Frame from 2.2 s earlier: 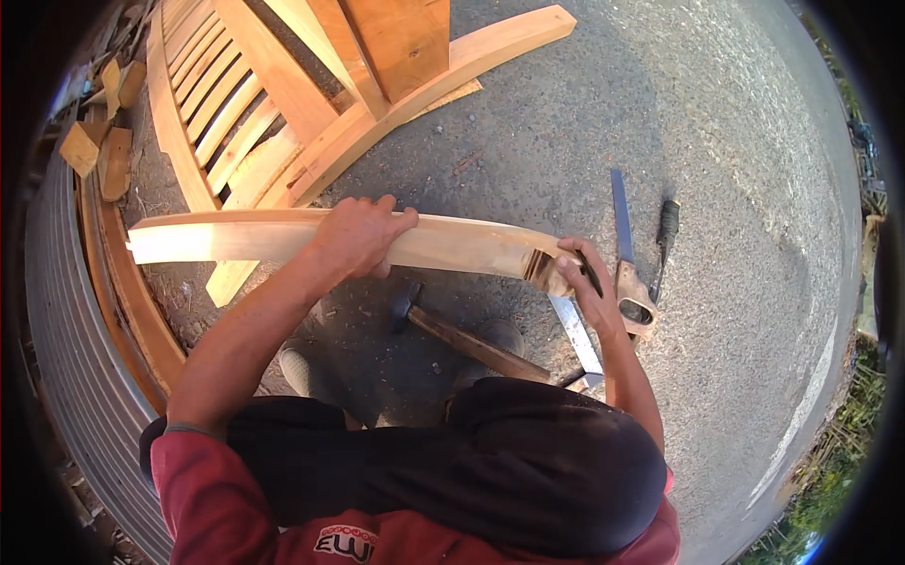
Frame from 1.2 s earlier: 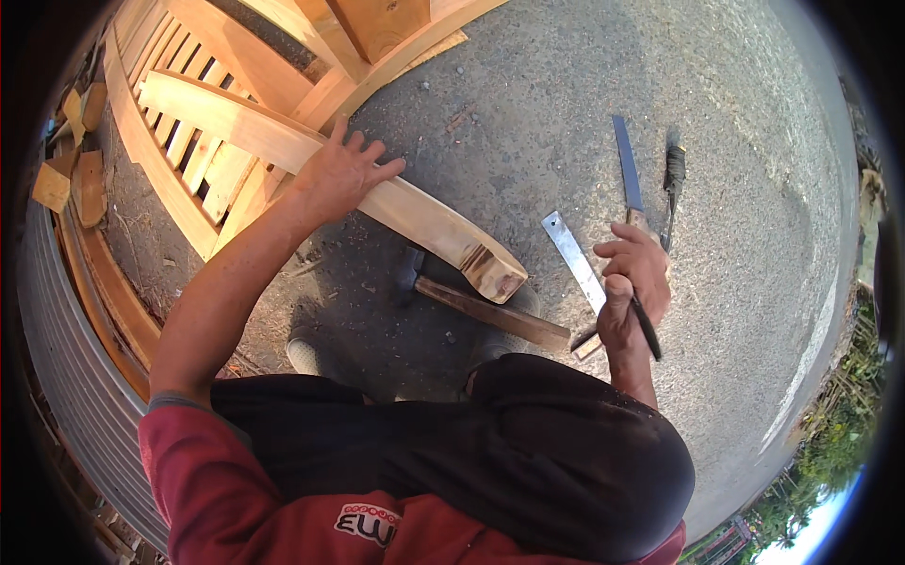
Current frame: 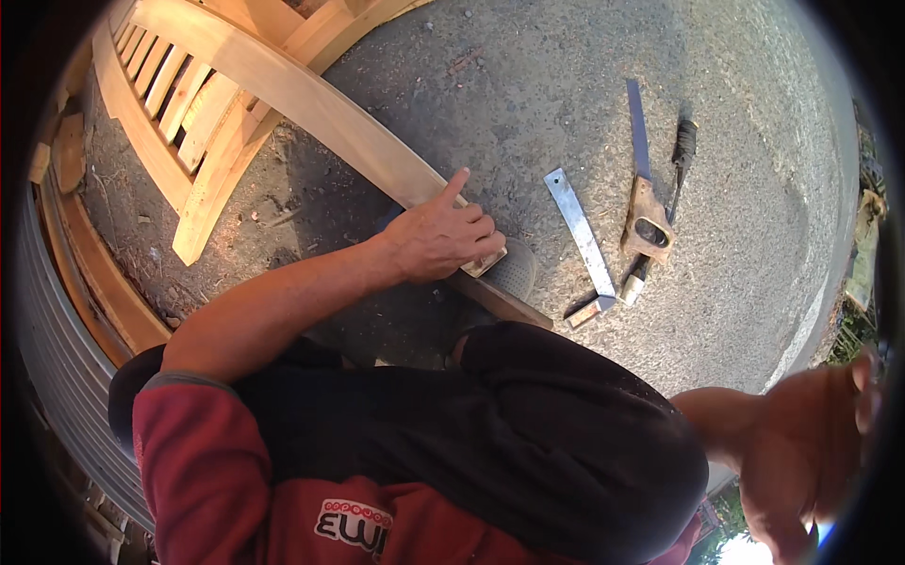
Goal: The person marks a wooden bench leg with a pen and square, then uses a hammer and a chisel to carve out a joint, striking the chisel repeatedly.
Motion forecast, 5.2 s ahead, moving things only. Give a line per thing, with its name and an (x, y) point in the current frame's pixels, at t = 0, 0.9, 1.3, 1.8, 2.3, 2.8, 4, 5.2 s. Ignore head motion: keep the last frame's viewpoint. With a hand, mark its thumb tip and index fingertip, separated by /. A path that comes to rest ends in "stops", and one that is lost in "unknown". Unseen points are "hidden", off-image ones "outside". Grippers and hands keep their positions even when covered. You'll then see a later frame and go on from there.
curved wooden bench leg: (318, 113) (255, 78) (295, 75) (316, 123) (297, 115) stops
wooden-handled hammer: (481, 292) (461, 260) (538, 82) (533, 75) stops
chisel with white-capped handle: (636, 280) (636, 280) (636, 280) (636, 280) (636, 280) (636, 280) hidden (379, 143)
left hand: (467, 244)/(493, 239) (340, 153)/(350, 136) (433, 186)/(448, 169) (372, 219)/(412, 194) (262, 296)/(267, 267) (217, 302)/(199, 266) (322, 497)/(307, 493) (524, 99)/(510, 90)

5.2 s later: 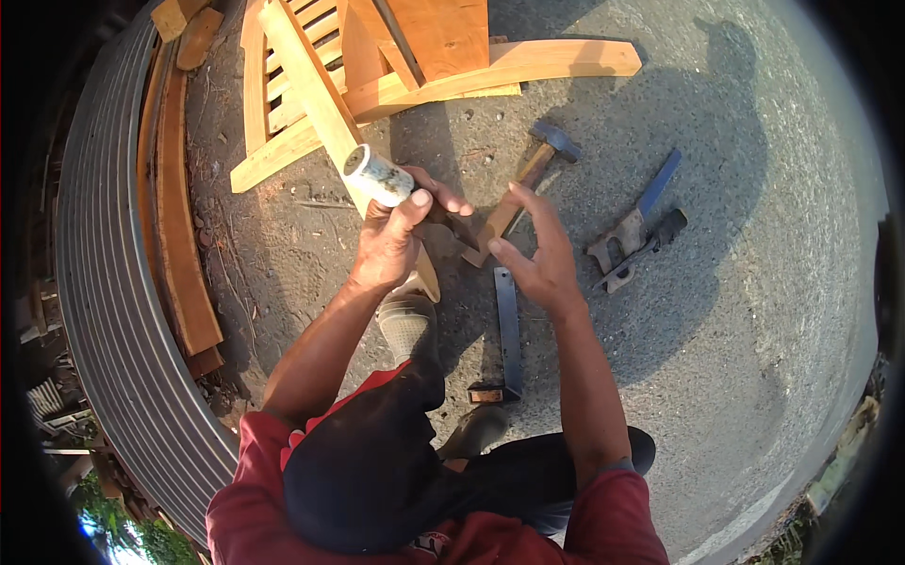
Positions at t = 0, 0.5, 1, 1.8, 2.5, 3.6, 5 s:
curved wooden bench leg: (337, 130) (348, 146) (370, 131) (387, 138) (393, 151) stops
wooden-handled hammer: (526, 177) (526, 177) (526, 177) (526, 177) (526, 177) (469, 386) (472, 360)
chisel with white-capped handle: (396, 188) (363, 180) (379, 160) (379, 159) (308, 226) (342, 333) (366, 313)
left hand: (425, 194)/(436, 187) (388, 188)/(340, 178) (398, 176)/(353, 158) (411, 168)/(367, 140) (379, 219)/(369, 218) (416, 312)/(408, 308) (432, 284)/(418, 290)
right hand: (500, 243)/(518, 190) (543, 243)/(556, 222) (545, 243)/(557, 222) (542, 241)/(554, 220) (533, 217)/(559, 198) (483, 410)/(487, 379) (494, 368)/(490, 357)

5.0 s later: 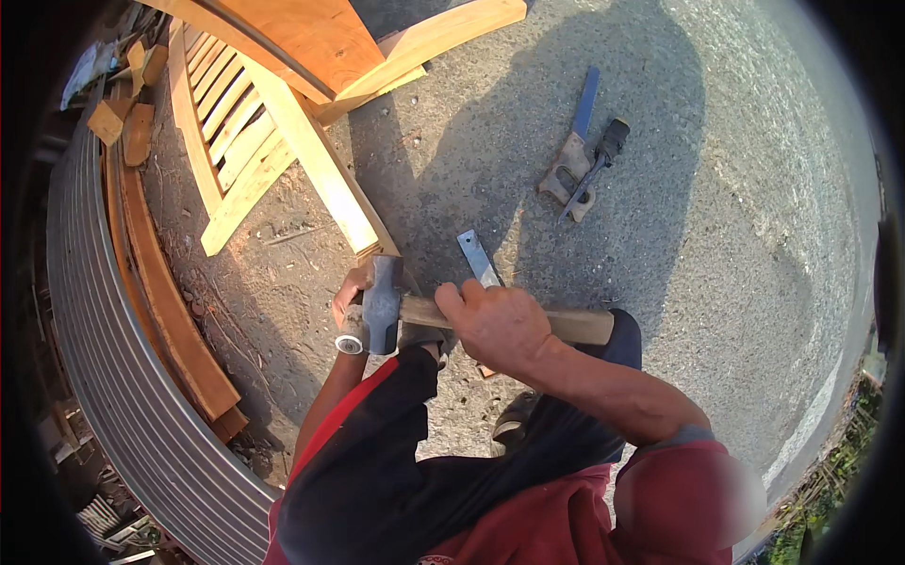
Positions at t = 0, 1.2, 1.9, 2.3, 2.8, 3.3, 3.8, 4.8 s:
wooden-handled hammer: (431, 312) (415, 374) (477, 388) (468, 394) (426, 407) (415, 400) (376, 340) (355, 473)
chisel with white-capped handle: (352, 325) (380, 303) (304, 307) (362, 334) (364, 330) (381, 327) (356, 325) (367, 313)
left hand: (389, 266)/(378, 276) (403, 274)/(395, 285) (334, 271)/(335, 277) (384, 297)/(376, 302) (383, 292)/(376, 298) (400, 292)/(385, 294) (380, 280)/(372, 286) (387, 276)/(376, 286)
right hand: (466, 321)/(457, 309) (458, 351)/(455, 346) (500, 392)/(495, 376) (494, 398)/(489, 384) (454, 400)/(455, 386) (451, 396)/(443, 381) (425, 345)/(416, 333) (393, 432)/(398, 426)

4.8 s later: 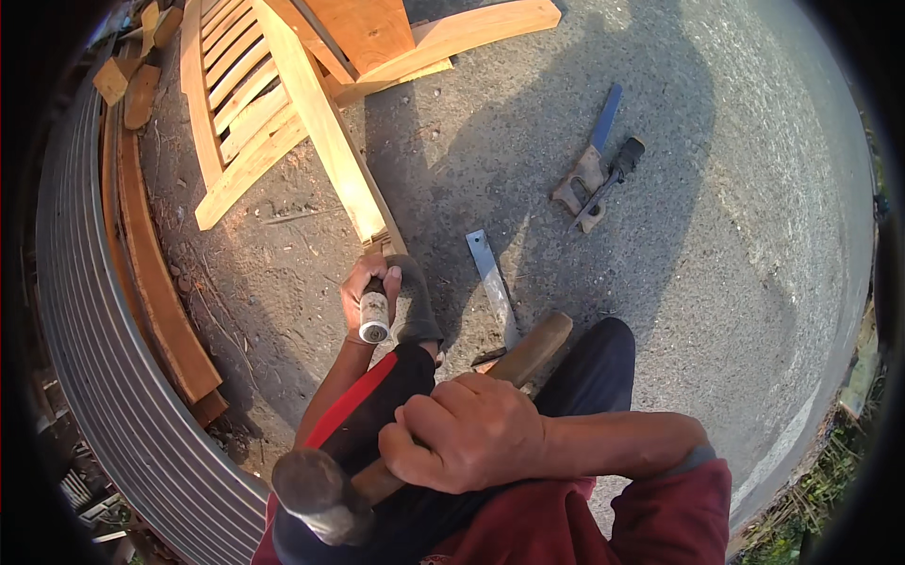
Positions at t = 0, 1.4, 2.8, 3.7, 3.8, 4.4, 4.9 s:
wooden-handled hammer: (379, 477) (533, 345) (366, 333) (545, 350) (544, 352) (549, 363) (548, 299)
chisel with white-capped handle: (373, 304) (402, 314) (365, 296) (424, 312) (424, 312) (411, 284) (434, 268)
left hand: (398, 267)/(386, 277) (419, 286)/(395, 291) (387, 268)/(377, 281) (452, 285)/(431, 287) (450, 285)/(430, 286) (436, 258)/(417, 267) (445, 244)/(428, 254)
right hand: (411, 433)/(421, 427) (526, 367)/(514, 333) (377, 333)/(376, 320) (538, 380)/(552, 358) (538, 380)/(552, 358) (533, 377)/(537, 353) (530, 297)/(537, 296)

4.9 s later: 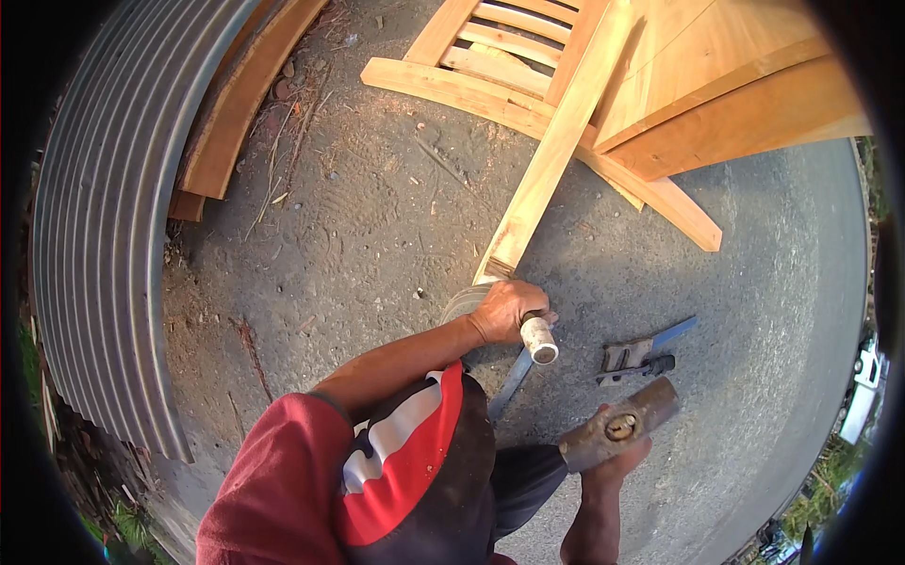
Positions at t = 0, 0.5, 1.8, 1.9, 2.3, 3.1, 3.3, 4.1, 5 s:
wooden-handled hammer: (618, 428) (606, 501) (555, 437) (556, 437) (578, 439) (644, 479) (581, 401) (546, 412) (593, 406)
chisel with white-capped handle: (533, 328) (531, 327) (515, 350) (516, 343) (537, 329) (556, 327) (544, 327) (487, 249) (540, 335)
left hand: (558, 323)/(539, 315) (552, 318)/(534, 313) (543, 340)/(526, 331) (545, 335)/(528, 327) (559, 327)/(541, 319) (569, 324)/(547, 316) (564, 326)/(543, 319) (521, 252)/(509, 259) (556, 322)/(539, 317)
right hand: (606, 417)/(615, 422) (593, 441)/(608, 463) (526, 440)/(540, 429) (526, 440)/(540, 430) (553, 432)/(567, 434) (610, 413)/(622, 429) (570, 405)/(582, 394) (538, 422)/(558, 411) (568, 420)/(579, 409)

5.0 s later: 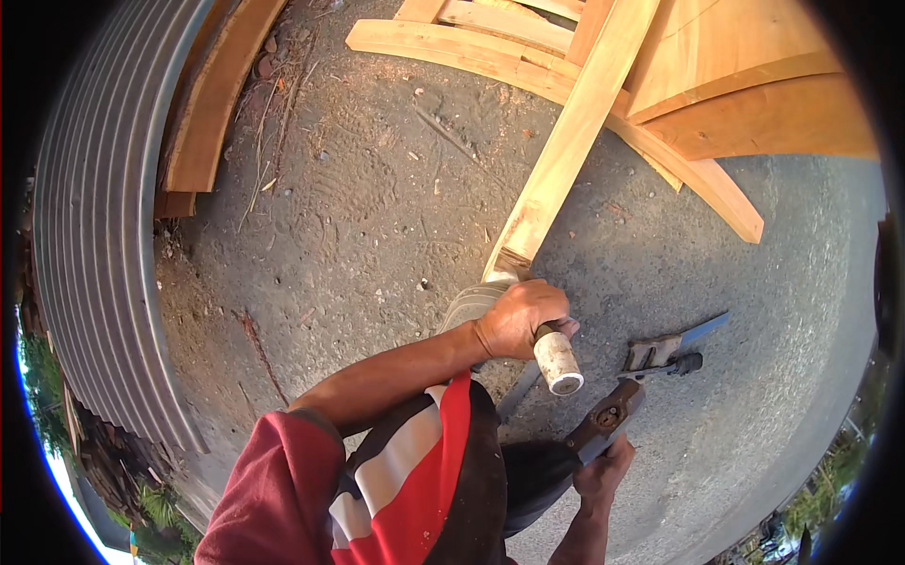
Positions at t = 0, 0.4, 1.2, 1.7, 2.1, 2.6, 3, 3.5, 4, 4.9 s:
wooden-handled hammer: (605, 424) (662, 428) (716, 534) (609, 372) (657, 441) (670, 454) (614, 362) (638, 384) (657, 437) (752, 532)
chisel with white-capped handle: (552, 346) (593, 330) (584, 311) (570, 305) (599, 344) (590, 313) (580, 307) (568, 307) (586, 327) (574, 300)
left hand: (571, 331)/(551, 326) (588, 327)/(583, 312) (591, 303)/(569, 299) (589, 308)/(566, 304) (591, 334)/(589, 322) (598, 308)/(575, 301) (586, 305)/(566, 297) (585, 305)/(564, 300) (594, 319)/(574, 309) (587, 291)/(563, 290)
right hand: (577, 438)/(590, 426) (626, 428)/(639, 431) (717, 472)/(724, 482) (612, 393)/(625, 390) (618, 440)/(633, 441) (632, 441)/(648, 447) (624, 390)/(642, 385) (619, 400)/(629, 398) (618, 435)/(634, 437) (730, 438)/(742, 453)

